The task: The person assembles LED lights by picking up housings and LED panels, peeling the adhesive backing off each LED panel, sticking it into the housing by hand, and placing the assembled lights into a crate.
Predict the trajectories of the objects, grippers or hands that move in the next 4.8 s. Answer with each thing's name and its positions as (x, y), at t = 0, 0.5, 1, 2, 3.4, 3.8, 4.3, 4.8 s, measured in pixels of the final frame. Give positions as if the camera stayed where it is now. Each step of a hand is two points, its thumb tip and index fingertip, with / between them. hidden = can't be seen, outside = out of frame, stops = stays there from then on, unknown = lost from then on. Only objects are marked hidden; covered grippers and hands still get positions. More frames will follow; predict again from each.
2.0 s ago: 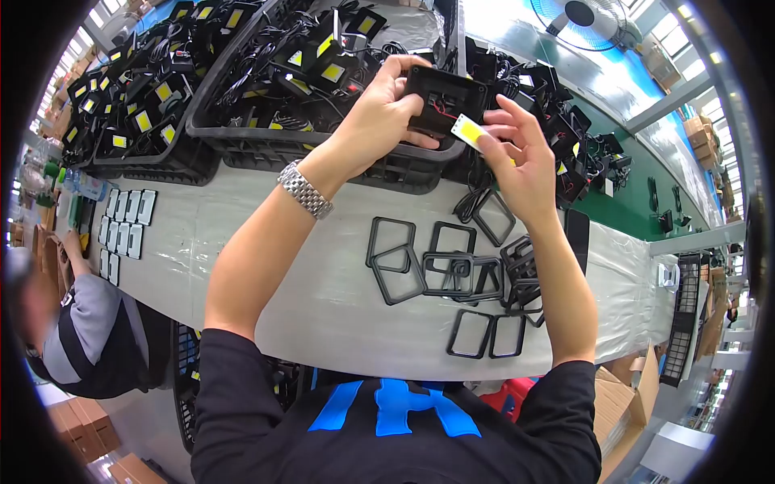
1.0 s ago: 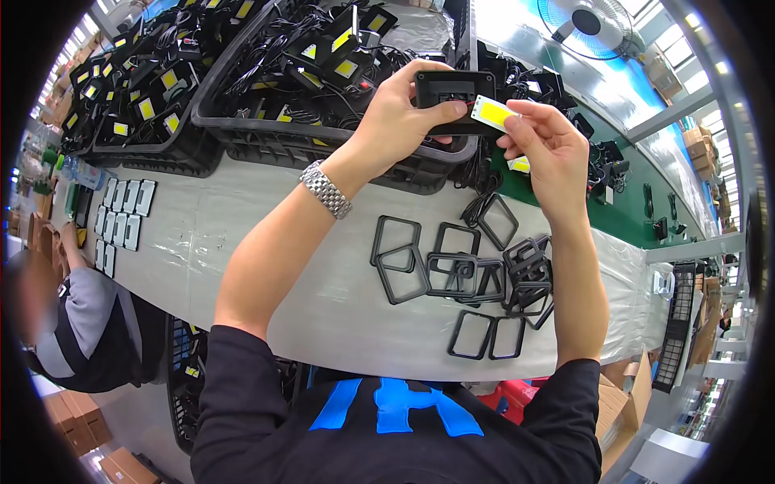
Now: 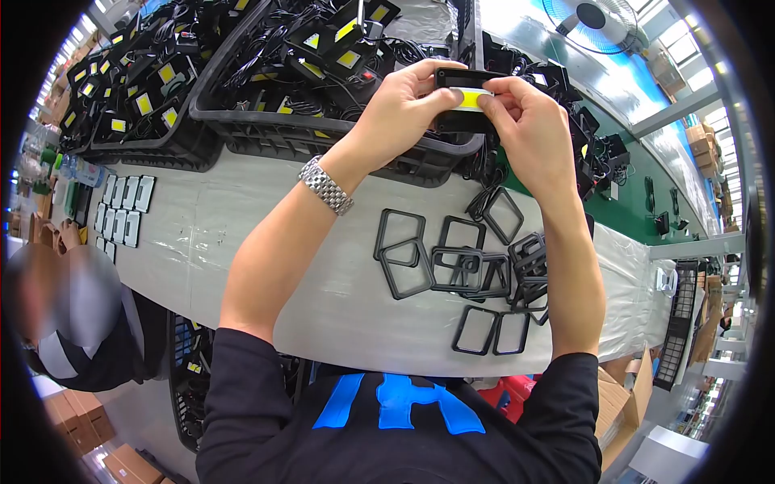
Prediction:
black light housing with wired LED panel: (470, 100) (471, 101) (468, 103) (461, 105) (330, 41) stops
black light housing with wired LED panel: hidden hidden hidden hidden (540, 135) (550, 136) (554, 149) (563, 194)
left hand: (457, 97)/(465, 79) (442, 86)/(462, 72) (453, 98)/(462, 76) (460, 103)/(465, 75) (464, 52)/(468, 26) (480, 208)/(490, 185) (513, 195)/(515, 161) (545, 203)/(563, 163)
right hand: (487, 98)/(489, 90) (489, 102)/(489, 95) (485, 101)/(485, 94) (488, 106)/(480, 96) (552, 143)/(561, 127) (552, 133)/(551, 124) (567, 143)/(563, 134) (576, 182)/(578, 162)

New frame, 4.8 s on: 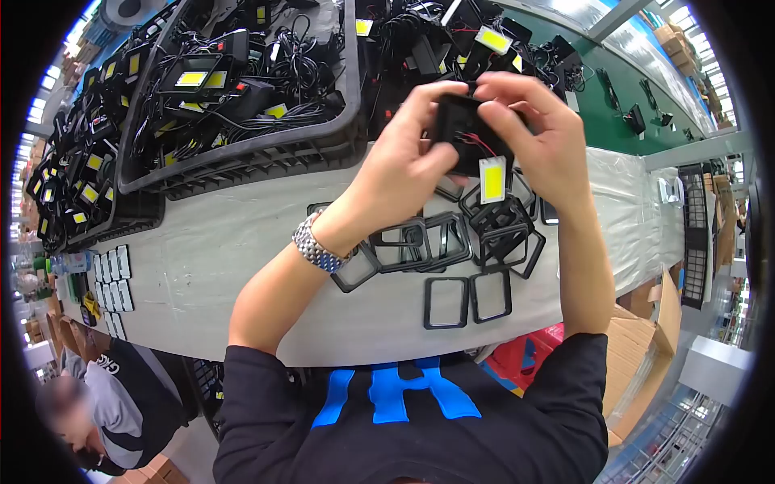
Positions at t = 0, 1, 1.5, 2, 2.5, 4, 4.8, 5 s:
black light housing with wired LED panel: (472, 131) (463, 181) (451, 176) (453, 180) (456, 168) (153, 73) hidden hidden
black light housing with wired LED panel: hidden hidden hidden hidden hidden outside (342, 148) (396, 166)
left hand: (452, 150)/(464, 91) (442, 197)/(453, 136) (430, 197)/(436, 132) (441, 186)/(437, 139) (444, 170)/(442, 134) (144, 74)/(128, 62) (320, 168)/(328, 96) (375, 180)/(375, 121)
right hand: (486, 109)/(484, 82) (482, 181)/(481, 163) (466, 177)/(462, 162) (461, 178)/(466, 161) (468, 164)/(464, 151) outside (426, 124)/(428, 107) (429, 225)/(427, 191)

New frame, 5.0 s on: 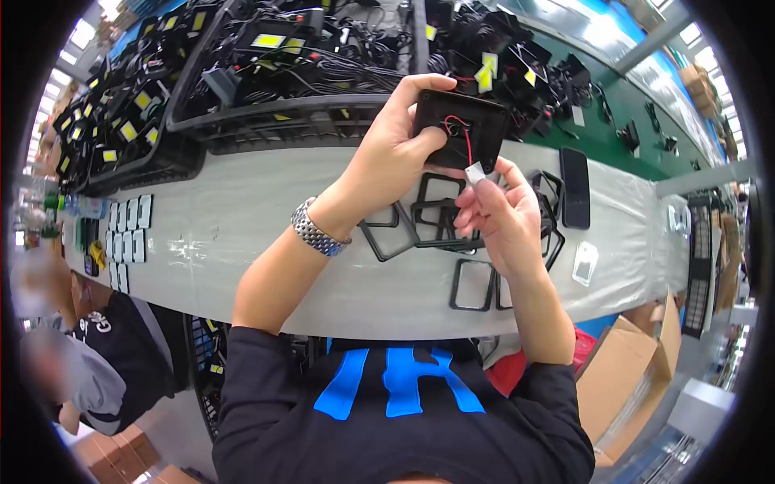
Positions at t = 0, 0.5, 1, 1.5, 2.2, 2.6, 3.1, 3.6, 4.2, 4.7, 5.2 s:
black light housing with wired LED panel: (460, 129) (483, 135) (498, 146) (452, 139) (469, 160) (474, 162) (471, 160) (480, 158) hidden hidden hidden
left hand: (445, 135)/(451, 91) (473, 128)/(462, 101) (463, 186)/(477, 112) (440, 131)/(438, 108) (456, 170)/(457, 113) (442, 189)/(459, 121) (461, 162)/(457, 119) (467, 163)/(469, 130) outside (369, 46)/(375, 22) (454, 171)/(459, 150)
right hand: (483, 179)/(476, 161) (495, 201)/(511, 176) (500, 152)/(481, 164) (494, 179)/(508, 157) (505, 187)/(509, 164) (484, 170)/(489, 148) (511, 160)/(533, 131) (493, 156)/(486, 147) (528, 189)/(519, 171) (459, 101)/(467, 76) (450, 88)/(456, 83)

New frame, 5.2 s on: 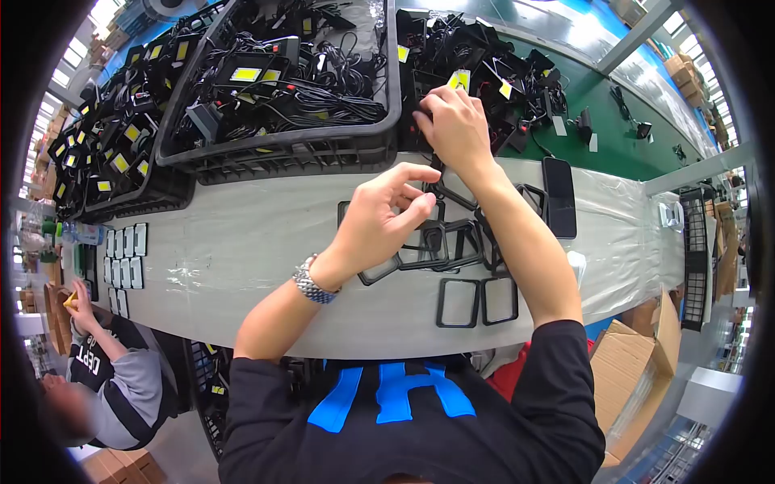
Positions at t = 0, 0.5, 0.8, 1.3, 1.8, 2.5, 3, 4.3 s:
black light housing with wired LED panel: (429, 115) (449, 150) (456, 178) (469, 168) (465, 151) (466, 122) (480, 137) (471, 139)
left hand: (426, 198)/(432, 176) (430, 158)/(435, 135) (437, 176)/(450, 150) (458, 167)/(451, 129) (457, 164)/(431, 112) (466, 131)/(426, 87) (459, 170)/(445, 93) (463, 146)/(442, 91)
right hand: (424, 110)/(430, 105) (446, 202)/(445, 193) (485, 176)/(466, 145) (515, 150)/(519, 134) (497, 152)/(499, 136) (526, 134)/(527, 118) (486, 144)/(490, 125) (478, 142)/(496, 125)

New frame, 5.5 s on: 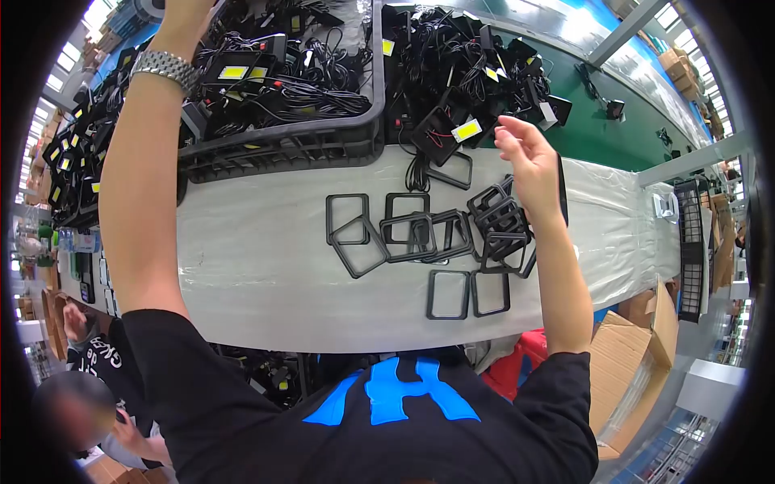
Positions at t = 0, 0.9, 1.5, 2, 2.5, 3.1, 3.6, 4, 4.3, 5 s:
black light housing with wired LED panel: (440, 134) (435, 136) (451, 159) (444, 171) (404, 174) (415, 175) (428, 173) (431, 174) (429, 170) (487, 152)
left hand: outside (421, 135)/(416, 114) (436, 144)/(441, 125) (454, 172)/(429, 122) (403, 162)/(394, 112) (334, 159)/(399, 111) (388, 200)/(399, 113) (417, 179)/(414, 124) (416, 168)/(407, 114) (473, 161)/(474, 113)
right hand: (502, 132)/(499, 120) (449, 128)/(450, 121) (479, 147)/(490, 130) (496, 172)/(495, 149) (457, 191)/(460, 160) (428, 166)/(436, 145) (437, 167)/(440, 151) (434, 178)/(467, 149) (471, 181)/(477, 136) (506, 154)/(504, 129)

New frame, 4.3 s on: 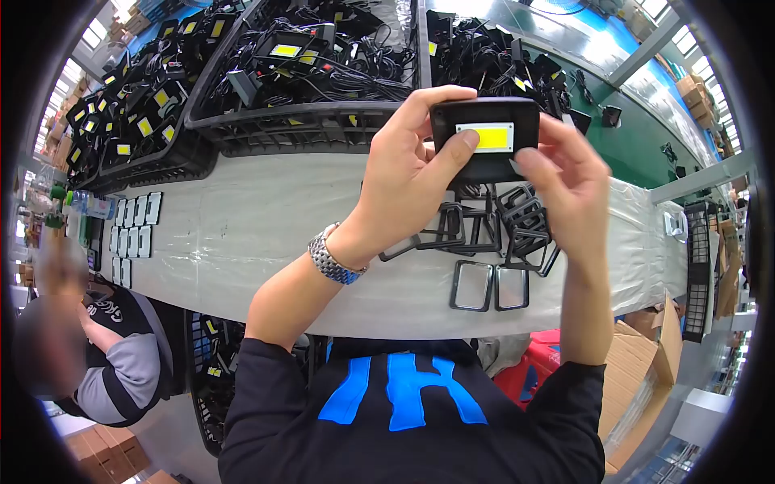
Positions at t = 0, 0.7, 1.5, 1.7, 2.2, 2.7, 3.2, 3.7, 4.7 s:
black light housing with wired LED panel: (486, 139) (535, 128) hidden hidden hidden hidden hidden hidden hidden
left hand: (474, 137)/(469, 92) (521, 135)/(523, 97) outside outside (398, 456)/(495, 409) (184, 477)/outside (169, 452)/(143, 436) (420, 264)/(426, 229) (410, 269)/(404, 244)
right hand: (518, 152)/(522, 119) (541, 143)/(539, 123) (510, 191)/(520, 147) (574, 311)/(578, 251) unknown

